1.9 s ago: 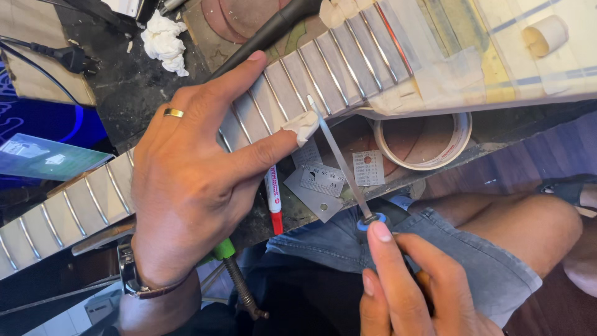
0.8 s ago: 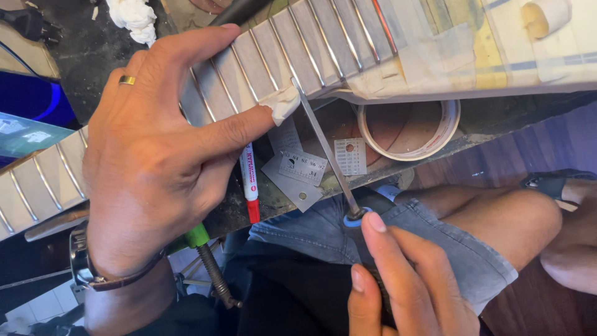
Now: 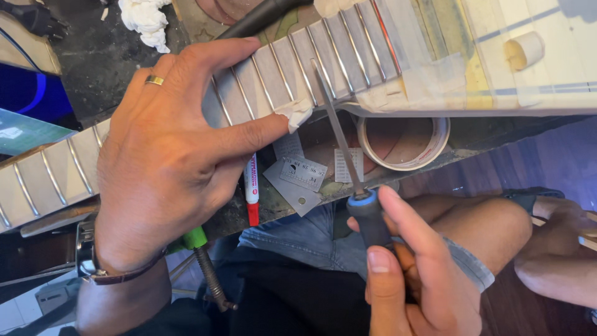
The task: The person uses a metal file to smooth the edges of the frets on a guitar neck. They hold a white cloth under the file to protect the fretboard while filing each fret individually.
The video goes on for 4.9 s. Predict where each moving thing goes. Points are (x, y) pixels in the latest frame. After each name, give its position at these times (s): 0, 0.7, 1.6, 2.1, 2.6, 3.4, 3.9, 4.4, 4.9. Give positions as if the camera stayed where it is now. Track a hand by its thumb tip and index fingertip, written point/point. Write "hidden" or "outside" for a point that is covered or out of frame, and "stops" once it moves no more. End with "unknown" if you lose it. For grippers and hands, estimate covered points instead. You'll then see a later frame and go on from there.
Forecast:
metal file with black and blue handle: (357, 185) (348, 186) (345, 142) (321, 103) (325, 121) (329, 120) (331, 123) (353, 169) (345, 152)
small folded white cloth: (296, 114) (293, 101) (282, 67) (286, 74) (283, 68) (286, 60) (272, 46) (288, 71) (290, 75)
left hand: (240, 129)/(281, 126) (245, 129)/(282, 114) (286, 123)/(276, 80) (285, 122)/(278, 86) (282, 121)/(278, 84) (282, 121)/(282, 76) (288, 122)/(270, 66) (284, 122)/(281, 90) (284, 123)/(283, 93)
right hand: (381, 246)/(391, 194) (387, 264)/(376, 192) (371, 215)/(372, 141) (349, 177)/(347, 99) (353, 194)/(351, 122) (355, 188)/(351, 116) (366, 191)/(351, 128) (392, 231)/(379, 185) (374, 215)/(361, 166)

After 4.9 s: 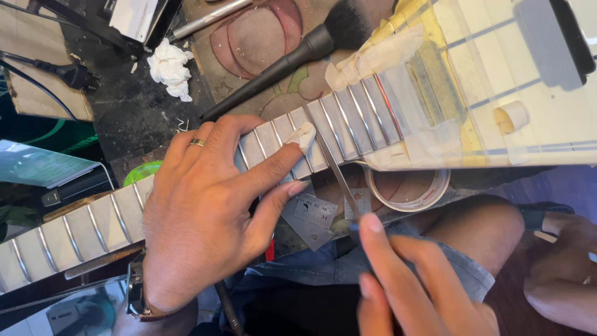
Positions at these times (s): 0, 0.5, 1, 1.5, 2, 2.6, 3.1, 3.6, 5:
metal file with black and blue handle: (353, 205) (334, 171) (339, 167) (367, 243) (349, 207) (363, 238) (364, 240) (372, 229) (371, 244)
small folded white cloth: (302, 138) (302, 138) (301, 147) (314, 164) (313, 164) (312, 165) (309, 167) (309, 165) (306, 170)
left hand: (298, 180)/(296, 153) (298, 179)/(296, 152) (298, 185)/(296, 158) (277, 190)/(304, 175) (287, 182)/(306, 173) (289, 179)/(307, 174) (299, 183)/(304, 174) (296, 180)/(304, 172) (276, 177)/(298, 183)
right hand: (380, 263)/(367, 219) (356, 237)/(354, 170) (363, 233)/(359, 164) (398, 308)/(393, 258) (367, 263)/(365, 206) (387, 292)/(381, 245) (388, 300)/(383, 248) (391, 289)/(392, 234) (387, 304)/(389, 257)

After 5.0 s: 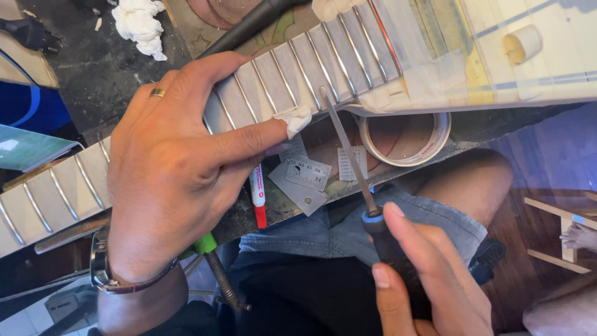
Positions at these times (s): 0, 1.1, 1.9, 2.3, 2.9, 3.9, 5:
metal file with black and blue handle: (368, 199) (353, 188) (353, 196) (356, 193) (355, 198) (320, 118) (344, 174)
small folded white cloth: (295, 120) (303, 113) (300, 120) (302, 115) (299, 119) (287, 87) (285, 87)
left hand: (261, 130)/(287, 135) (240, 144)/(291, 119) (246, 138)/(289, 129) (247, 141)/(289, 126) (250, 132)/(288, 129) (269, 134)/(276, 100) (271, 140)/(274, 101)
right hand: (386, 260)/(388, 211) (368, 247)/(365, 213) (374, 253)/(365, 224) (377, 253)/(367, 223) (370, 255)/(366, 225) (344, 190)/(316, 125) (377, 248)/(345, 189)

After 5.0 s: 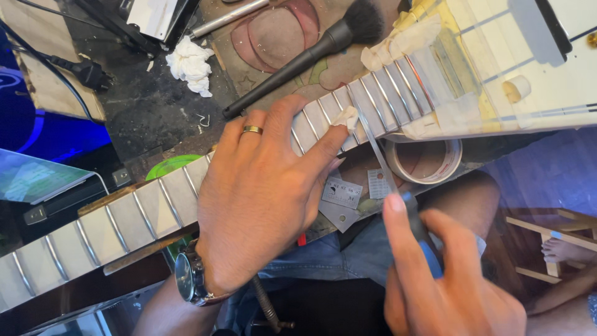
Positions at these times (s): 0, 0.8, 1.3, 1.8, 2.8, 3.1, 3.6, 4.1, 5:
metal file with black and blue handle: (393, 187) (392, 176) (386, 155) (456, 154) (412, 190) (397, 153) (384, 128) (391, 131) (418, 200)
small folded white cloth: (347, 119) (345, 119) (350, 115) (351, 112) (357, 112) (357, 112) (354, 114) (355, 112) (373, 137)
left hand: (331, 161)/(340, 129) (337, 155)/(339, 130) (338, 156)/(344, 126) (339, 153)/(343, 122) (365, 146)/(349, 127) (359, 144)/(349, 128) (358, 147)/(347, 130) (360, 145)/(347, 126) (315, 157)/(365, 140)
right hand: (426, 247)/(396, 199) (417, 231)/(407, 195) (416, 210)/(395, 165) (473, 208)/(484, 162) (459, 236)/(430, 197) (435, 197)/(407, 154) (409, 177)/(386, 129) (425, 176)/(398, 125) (445, 253)/(439, 208)

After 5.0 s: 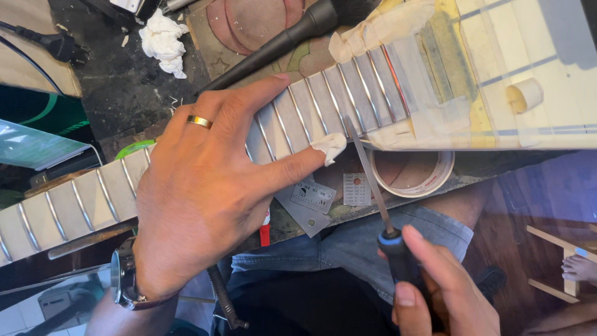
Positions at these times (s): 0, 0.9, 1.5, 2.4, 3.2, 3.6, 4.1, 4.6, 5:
metal file with black and blue handle: (386, 219) (396, 215) (391, 187) (434, 214) (351, 231) (322, 180) (313, 158) (324, 172) (313, 154)
small folded white cloth: (330, 147) (320, 126) (343, 138) (293, 108) (299, 155) (297, 151) (288, 136) (289, 132) (286, 130)
left hand: (264, 164)/(319, 151) (303, 168)/(310, 140) (263, 165)/(328, 146) (288, 145)/(287, 122) (244, 174)/(285, 163) (238, 178)/(285, 156) (255, 168)/(276, 145) (255, 171)/(276, 142) (254, 173)/(276, 138)
right hand: (405, 284)/(408, 231) (408, 275)/(420, 223) (408, 247)/(416, 193) (437, 287)/(466, 229) (367, 305)/(375, 251) (337, 242)/(331, 186) (331, 221)/(320, 161) (346, 243)/(337, 179) (333, 222)/(329, 150)

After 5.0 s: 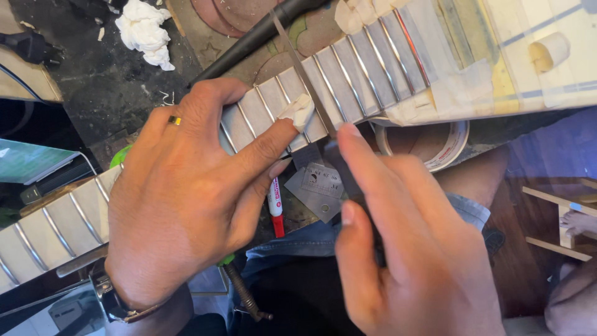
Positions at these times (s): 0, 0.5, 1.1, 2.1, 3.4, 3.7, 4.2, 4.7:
metal file with black and blue handle: (333, 136) (326, 128) (354, 179) (364, 171) (348, 148) (371, 203) (374, 223) (367, 183)
small folded white cloth: (298, 113) (297, 111) (300, 117) (289, 96) (293, 115) (301, 120) (312, 144) (311, 144)
left hand: (268, 162)/(288, 123) (273, 154)/(286, 122) (268, 161)/(288, 127) (276, 157)/(282, 102) (278, 166)/(284, 126) (273, 161)/(291, 128) (261, 162)/(300, 149) (256, 169)/(296, 153)
right hand: (361, 206)/(349, 130) (355, 197)/(344, 117) (386, 245)/(374, 169) (404, 240)/(390, 166) (386, 215)/(372, 142) (407, 267)/(392, 207) (404, 276)/(393, 238) (392, 247)/(393, 184)

